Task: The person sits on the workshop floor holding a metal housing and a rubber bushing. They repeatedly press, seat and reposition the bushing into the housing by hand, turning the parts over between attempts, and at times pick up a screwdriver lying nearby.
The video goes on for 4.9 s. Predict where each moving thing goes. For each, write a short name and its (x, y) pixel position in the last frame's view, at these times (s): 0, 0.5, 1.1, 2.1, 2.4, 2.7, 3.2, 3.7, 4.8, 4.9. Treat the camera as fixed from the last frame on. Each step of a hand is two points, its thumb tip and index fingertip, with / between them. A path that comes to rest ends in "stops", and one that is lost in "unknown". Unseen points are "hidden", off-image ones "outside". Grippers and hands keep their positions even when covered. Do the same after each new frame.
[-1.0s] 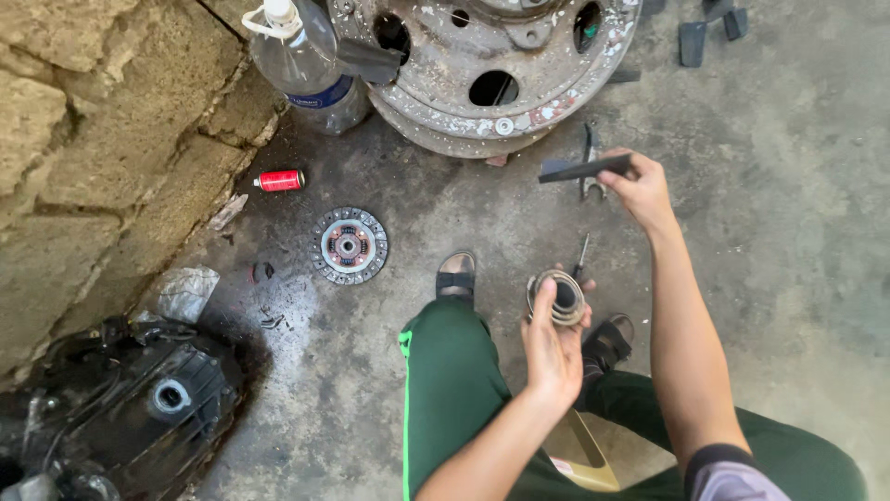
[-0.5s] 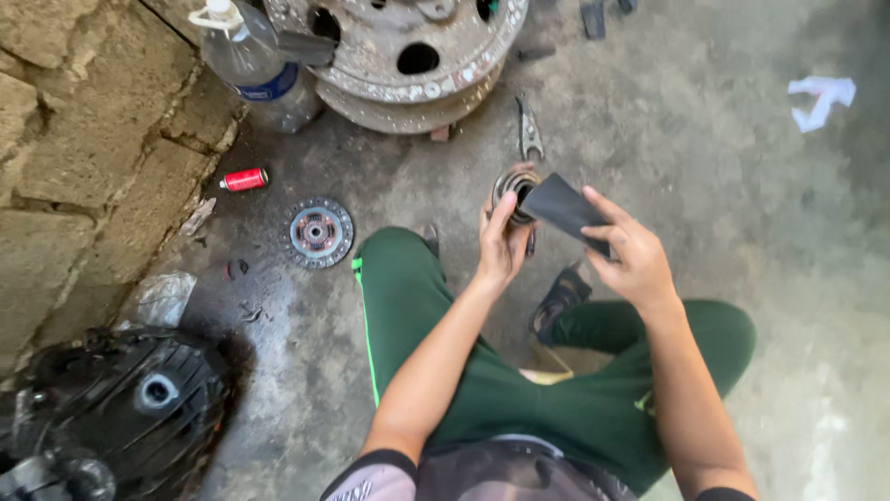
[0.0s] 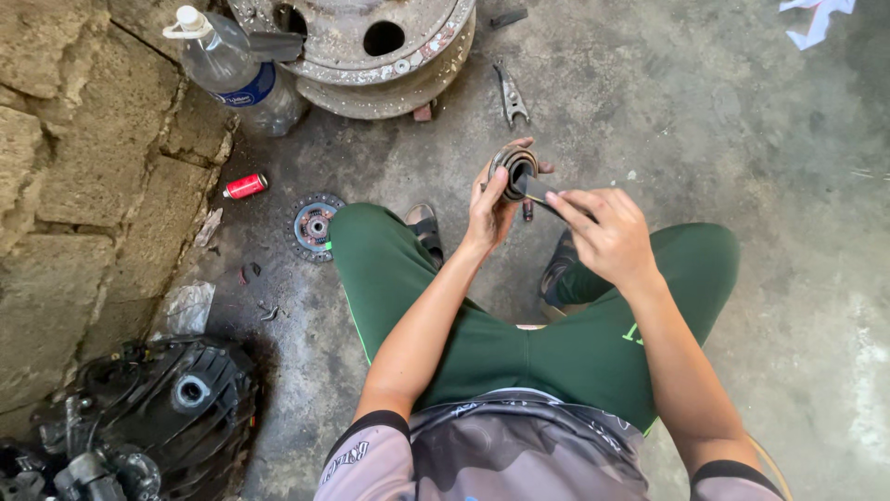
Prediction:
round metal bearing housing: (515, 171) (514, 175) (504, 168) (521, 174) (510, 175) (514, 173) (536, 186) (533, 190) (504, 170) (511, 174)
dark gray rolled flexible sheet: (549, 196) (551, 202) (530, 192) (509, 175) (509, 204) (508, 186) (544, 193) (526, 206) (517, 205) (524, 201)
left hand: (502, 167)/(526, 140) (503, 162)/(530, 147) (500, 153)/(499, 131) (514, 169)/(507, 130) (505, 161)/(500, 130) (512, 165)/(506, 136) (493, 191)/(511, 124) (511, 164)/(545, 160) (502, 166)/(470, 124) (513, 174)/(485, 126)
right hand: (571, 223)/(552, 200) (545, 218)/(552, 184) (529, 221)/(539, 184) (512, 209)/(514, 220) (511, 222)/(506, 213) (514, 222)/(509, 227) (554, 222)/(540, 214) (602, 195)/(588, 160) (507, 228)/(516, 194) (513, 228)/(517, 192)

